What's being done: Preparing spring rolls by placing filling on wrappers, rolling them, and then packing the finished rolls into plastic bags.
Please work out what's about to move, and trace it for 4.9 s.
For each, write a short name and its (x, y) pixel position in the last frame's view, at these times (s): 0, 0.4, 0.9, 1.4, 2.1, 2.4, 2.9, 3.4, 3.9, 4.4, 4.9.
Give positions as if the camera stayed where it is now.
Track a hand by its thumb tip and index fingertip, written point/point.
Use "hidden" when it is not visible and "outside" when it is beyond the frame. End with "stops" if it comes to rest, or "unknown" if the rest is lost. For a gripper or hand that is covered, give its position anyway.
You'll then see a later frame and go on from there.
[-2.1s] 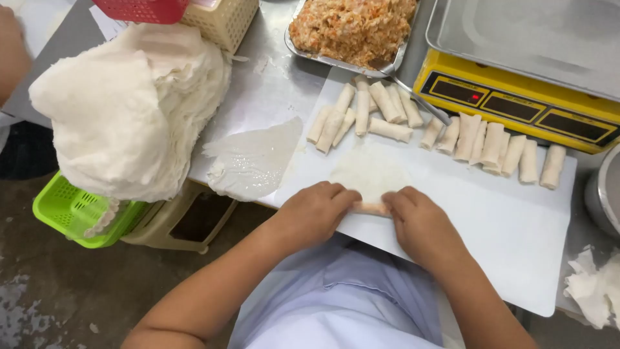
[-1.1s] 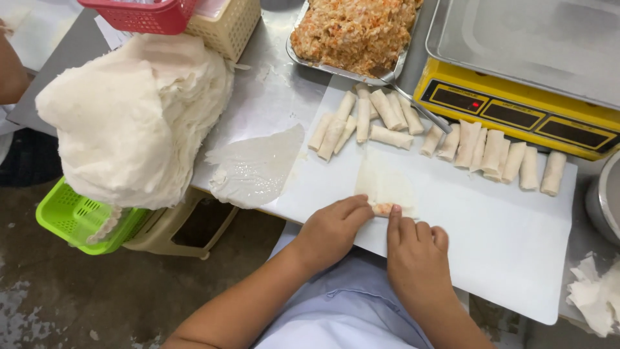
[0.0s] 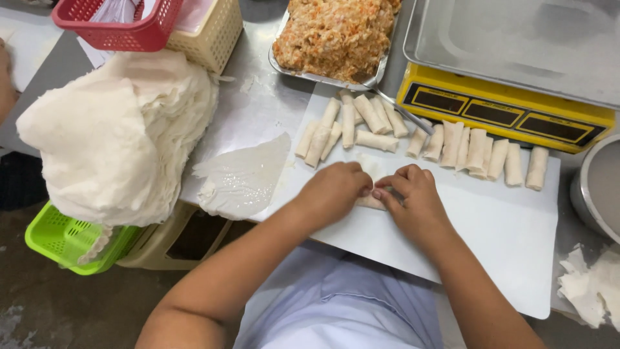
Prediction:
white spring roll: (369, 201) (385, 227) (391, 238) (390, 241) (389, 243) (389, 242) (386, 234) (390, 212) (391, 202) (468, 138) (446, 136)
left hand: (365, 193)/(367, 187) (371, 230)/(382, 218) (365, 231)/(385, 232) (366, 239)/(384, 238) (377, 245)/(379, 237) (374, 242)/(382, 235) (374, 230)/(380, 231) (378, 196)/(379, 192) (382, 206)/(387, 192) (330, 198)/(338, 188) (278, 156)/(267, 145)
right hand: (378, 191)/(381, 186) (619, 239)/outside (593, 249)/(595, 192) (414, 202)/(382, 172) (440, 238)/(396, 202) (436, 253)/(397, 218) (388, 240)/(390, 231) (404, 206)/(407, 204) (392, 209)/(392, 193) (474, 156)/(474, 146) (406, 205)/(400, 187)

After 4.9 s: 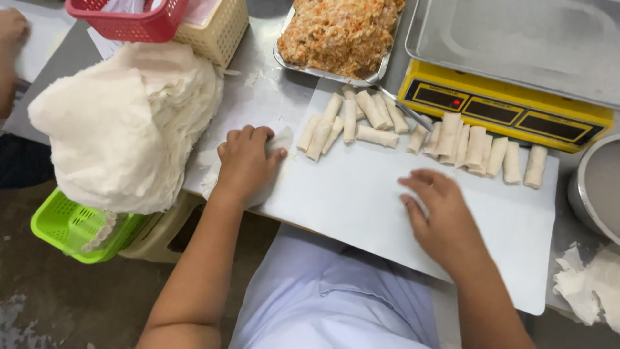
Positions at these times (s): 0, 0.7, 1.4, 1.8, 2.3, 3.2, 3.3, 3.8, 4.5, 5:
thin spring roll wrapper: (247, 167) (374, 211) (373, 194) stops
metal fork: (404, 108) (404, 108) (391, 95) (355, 51) (359, 73) (385, 68) (384, 73) (423, 96) (426, 226) (421, 190)
dollop of orange filling: hidden hidden hidden hidden hidden hidden (353, 62) (358, 72) (376, 217) (372, 197)
left hand: (282, 150)/(272, 138) (342, 157)/(343, 146) (372, 259)/(402, 235) (369, 249)/(389, 247) (376, 243)/(383, 242) (375, 252)/(385, 238) (375, 248)/(381, 242) (356, 240)/(363, 230) (346, 222)/(356, 224) (358, 237)/(371, 241)
right hand: (407, 199)/(401, 181) (396, 210)/(410, 155) (398, 110)/(390, 91) (381, 75)/(364, 52) (378, 80)/(361, 73) (399, 86)/(391, 78) (408, 89)/(391, 85) (450, 112)/(444, 97) (468, 239)/(443, 230) (475, 223)/(438, 197)

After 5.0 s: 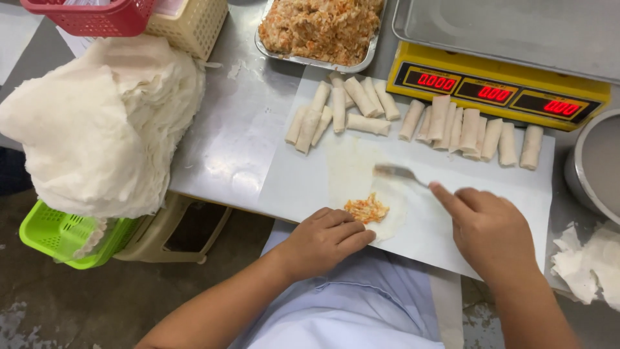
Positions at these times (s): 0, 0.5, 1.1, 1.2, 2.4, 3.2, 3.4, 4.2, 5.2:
thin spring roll wrapper: (366, 189) (371, 179) (360, 188) (361, 188) (372, 190) (371, 199) (367, 194) (371, 207) (371, 211)
metal fork: (417, 179) (374, 62) (384, 94) stops
dollop of orange filling: (366, 209) (366, 209) (353, 194) (352, 192) (366, 194) hidden hidden (380, 207) (373, 212)
left hand: (353, 231)/(367, 235) (352, 150)/(359, 147) (349, 202)/(349, 199) (345, 196)/(344, 195) (347, 206)/(361, 197) (365, 207)/(367, 203) (363, 194)/(363, 191) (341, 218)/(368, 210) (354, 212)/(361, 215)
right hand: (473, 211)/(434, 185) (370, 74)/(371, 72) (372, 197)/(370, 179) (375, 190)/(372, 174) (402, 207)/(390, 195) (375, 206)/(379, 202) (377, 194)/(381, 192) (603, 228)/outside (432, 236)/(393, 196)

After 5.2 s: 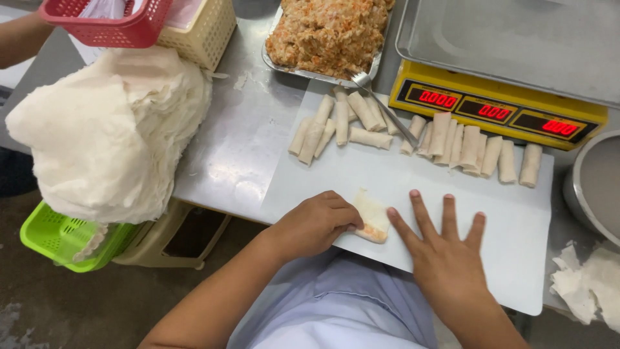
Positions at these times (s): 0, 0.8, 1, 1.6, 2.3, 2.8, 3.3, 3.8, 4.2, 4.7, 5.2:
thin spring roll wrapper: (370, 225) (370, 223) (371, 216) (372, 211) (377, 200) (374, 234) (391, 186) (382, 186) (385, 194) (408, 223) (412, 219)
left hand: (353, 225)/(360, 228) (351, 222)/(361, 223) (360, 217)/(362, 212) (370, 196)/(370, 196) (360, 197)/(371, 188) (359, 239)/(371, 222) (373, 169)/(377, 169) (378, 185)/(384, 166) (377, 188)/(380, 172) (409, 206)/(413, 201) (415, 200)/(419, 190)
right hand: (430, 251)/(392, 211) (368, 240)/(373, 225) (379, 230)/(378, 218) (383, 206)/(383, 203) (387, 203)/(386, 197) (381, 250)/(378, 224) (391, 205)/(393, 174) (385, 205)/(386, 172) (384, 215)/(387, 184) (536, 246)/(536, 206) (456, 238)/(423, 197)

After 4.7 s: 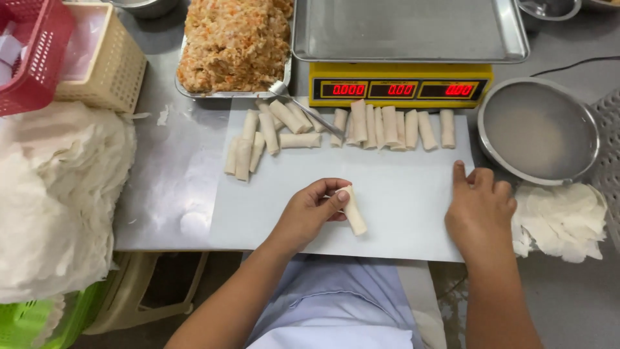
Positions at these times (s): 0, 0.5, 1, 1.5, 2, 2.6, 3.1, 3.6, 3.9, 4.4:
thin spring roll wrapper: (353, 210) (355, 206) (349, 203) (319, 195) (289, 120) (283, 124) (276, 127) stops
metal fork: (308, 111) (308, 111) (308, 111) (308, 111) (310, 99) (248, 45) (266, 47) hidden hidden hidden
red plastic basket: (21, 56) (21, 56) (21, 56) (21, 56) (21, 56) (21, 56) outside outside outside outside
clear plastic bag: hidden hidden hidden hidden hidden hidden hidden (100, 36) (108, 17) (339, 182)
clear plastic bag: hidden hidden hidden hidden hidden hidden hidden (89, 37) (91, 18) (341, 185)
left hand: (346, 194)/(351, 188) (349, 187)/(354, 177) (336, 193)/(343, 178) (309, 184)/(312, 175) (289, 112)/(274, 113) (312, 149)/(297, 112) (29, 79)/(20, 57) (114, 77)/(85, 43) (90, 28)/(86, 34) (276, 163)/(292, 177)
right hand: (468, 200)/(461, 164) (394, 212)/(356, 183) (377, 199)/(365, 174) (338, 192)/(325, 182) (325, 111)/(319, 98) (251, 56)/(256, 55) (371, 202)/(371, 168) (387, 213)/(385, 192) (386, 211)/(382, 193) (365, 192)/(382, 141)

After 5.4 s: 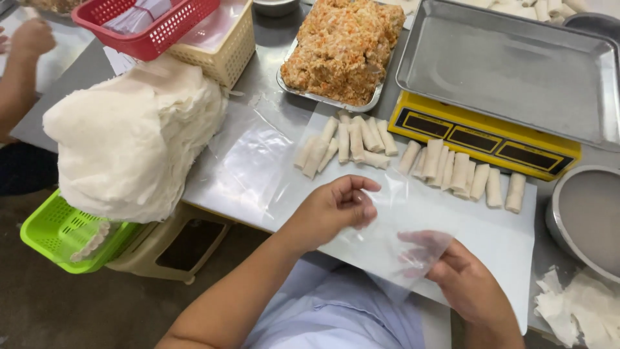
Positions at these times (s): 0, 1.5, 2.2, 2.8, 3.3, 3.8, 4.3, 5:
clear plastic bag: (399, 238) (253, 249) (264, 205) (265, 182) stops
white spring roll: (305, 151) (305, 151) (356, 192) (358, 216) (360, 240) (366, 235) (370, 251) (360, 233)
white spring roll: (315, 158) (315, 158) (370, 184) (421, 209) (384, 231) (376, 230) (380, 245) (369, 226)
white spring roll: (327, 155) (327, 155) (380, 198) (429, 239) (436, 242) (436, 242) (401, 238) (379, 219)
white spring roll: (328, 131) (328, 131) (389, 162) (447, 191) (458, 233) (458, 233) (458, 233) hidden
left hand: (373, 210)/(377, 192) (270, 213)/(272, 200) (276, 181)/(289, 172) (402, 216)/(424, 195) (358, 221)/(355, 230) (370, 210)/(361, 210) (389, 259)/(381, 228) (374, 242)/(371, 198)
right hand: (423, 263)/(412, 238) (263, 193)/(259, 171) (359, 233)/(353, 225) (435, 215)/(442, 215) (390, 254)/(384, 242) (382, 248)/(379, 234) (402, 258)/(405, 250) (380, 237)/(384, 227)

